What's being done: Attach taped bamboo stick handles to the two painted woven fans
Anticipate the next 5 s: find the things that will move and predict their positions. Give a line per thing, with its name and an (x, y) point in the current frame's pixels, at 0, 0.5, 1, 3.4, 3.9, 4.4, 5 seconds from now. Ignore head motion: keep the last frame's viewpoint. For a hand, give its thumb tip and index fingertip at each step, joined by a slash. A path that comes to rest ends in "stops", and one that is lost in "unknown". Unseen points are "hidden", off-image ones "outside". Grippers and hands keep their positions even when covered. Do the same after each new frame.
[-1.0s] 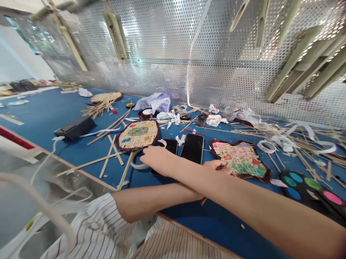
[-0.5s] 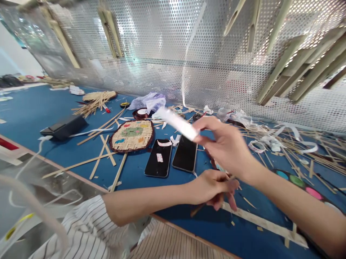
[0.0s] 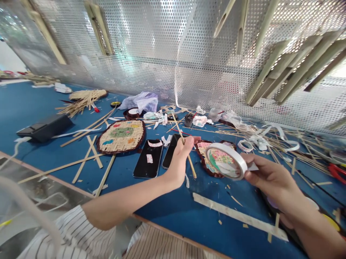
white tape roll with green core: (226, 161) (214, 162) (219, 163) (256, 205) (287, 183) (308, 167) (308, 167)
tapered bamboo stick: (184, 146) (198, 161) (199, 164) (223, 191) (219, 189) (214, 189) (211, 189)
small piece of white tape: hidden hidden hidden (300, 164) hidden hidden (225, 173)
left hand: (194, 139)/(199, 144) (215, 157)/(200, 155) (214, 159)/(210, 160) (244, 184)/(227, 186) (231, 179)/(243, 176) (226, 181)/(239, 176) (227, 178)/(232, 187)
right hand: (241, 170)/(237, 169) (267, 142)/(265, 140) (240, 157)/(227, 153) (274, 189)/(292, 153) unknown

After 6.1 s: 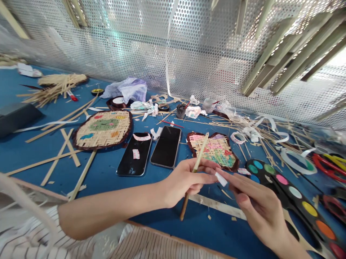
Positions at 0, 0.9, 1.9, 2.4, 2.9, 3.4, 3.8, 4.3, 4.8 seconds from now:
tapered bamboo stick: (194, 177) (195, 176) (198, 194) (197, 191) (197, 189) (198, 196) (195, 201) (194, 199) (194, 198)
small piece of white tape: (221, 179) (219, 170) (223, 188) (225, 190) (235, 173) (231, 158) (216, 165) (215, 166) (216, 162)
left hand: (221, 179)/(218, 169) (223, 174)/(217, 178) (222, 190)/(219, 196) (229, 196)/(222, 199) (222, 178)/(237, 185) (218, 174)/(224, 185) (219, 173)/(232, 192) (213, 162)/(213, 203) (212, 161)/(210, 197)
right hand: (234, 195)/(218, 169) (261, 215)/(216, 167) (261, 185)/(233, 183) (223, 183)/(225, 188) (241, 167)/(239, 170) (238, 155)/(235, 158) (222, 161)/(222, 163) (223, 167)/(219, 167) (226, 166)/(232, 155)

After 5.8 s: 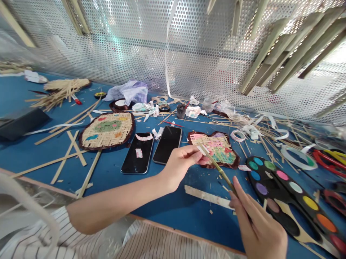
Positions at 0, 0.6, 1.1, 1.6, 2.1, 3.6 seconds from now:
tapered bamboo stick: (228, 183) (228, 185) (227, 187) (223, 186) (226, 183) (237, 191)
small piece of white tape: (202, 150) (204, 153) (205, 153) (203, 152) (205, 152) (215, 155)
left hand: (205, 154)/(211, 153) (207, 157)/(210, 161) (209, 157)/(210, 164) (207, 157)/(209, 165) (207, 154)/(211, 165) (215, 165)/(213, 165)
right hand: (236, 201)/(235, 181) (237, 206)/(236, 187) (234, 208)/(236, 189) (231, 208)/(223, 189) (233, 203)/(230, 185) (239, 203)/(242, 201)

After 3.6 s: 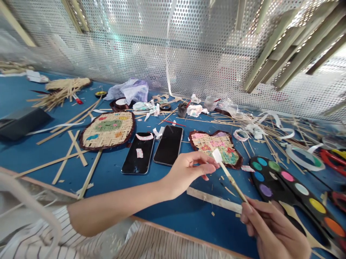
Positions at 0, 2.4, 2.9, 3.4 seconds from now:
tapered bamboo stick: (241, 193) (250, 206) (244, 208) (239, 201)
small piece of white tape: (217, 155) (213, 170) hidden hidden
left hand: (217, 167)/(215, 167) (212, 168)/(217, 171) (207, 168)/(221, 172) (195, 144)/(199, 142)

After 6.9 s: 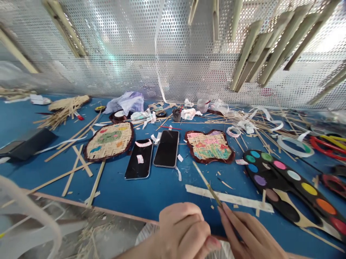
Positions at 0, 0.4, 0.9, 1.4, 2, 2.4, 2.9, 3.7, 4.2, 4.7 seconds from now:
white tape roll with green core: (295, 146) (295, 146) (295, 146) (295, 146) (295, 146) (295, 146) (295, 146) (290, 144) (321, 109) (291, 139)
left hand: (213, 242)/(212, 250) (208, 245)/(201, 248) (206, 236)/(209, 248) (207, 247)/(191, 257) (209, 232)/(208, 245) (197, 207)/(208, 230) (187, 199)/(192, 194) (162, 189)/(177, 184) (162, 188)/(175, 186) (189, 200)/(190, 169)
right hand: (235, 227)/(217, 214) (220, 219)/(213, 206) (224, 212)/(218, 205) (224, 217)/(221, 211) (225, 212)/(227, 205) (256, 211)/(262, 197) (256, 127)/(259, 126) (283, 129)/(283, 131) (321, 112)/(333, 108) unknown

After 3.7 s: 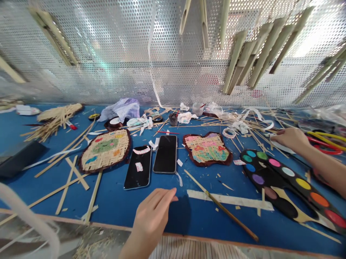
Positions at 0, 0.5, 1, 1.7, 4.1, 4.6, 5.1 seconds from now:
white tape roll with green core: (282, 142) (306, 109) (273, 152) (218, 223) (206, 226) (230, 258) (160, 153)
left hand: (164, 197)/(179, 191) (164, 196)/(177, 193) (193, 206)/(192, 174) (202, 219)/(217, 219) (226, 253)/outside outside (167, 163)/(171, 166)
right hand: (274, 128)/(274, 129) (306, 112)/(316, 107) unknown

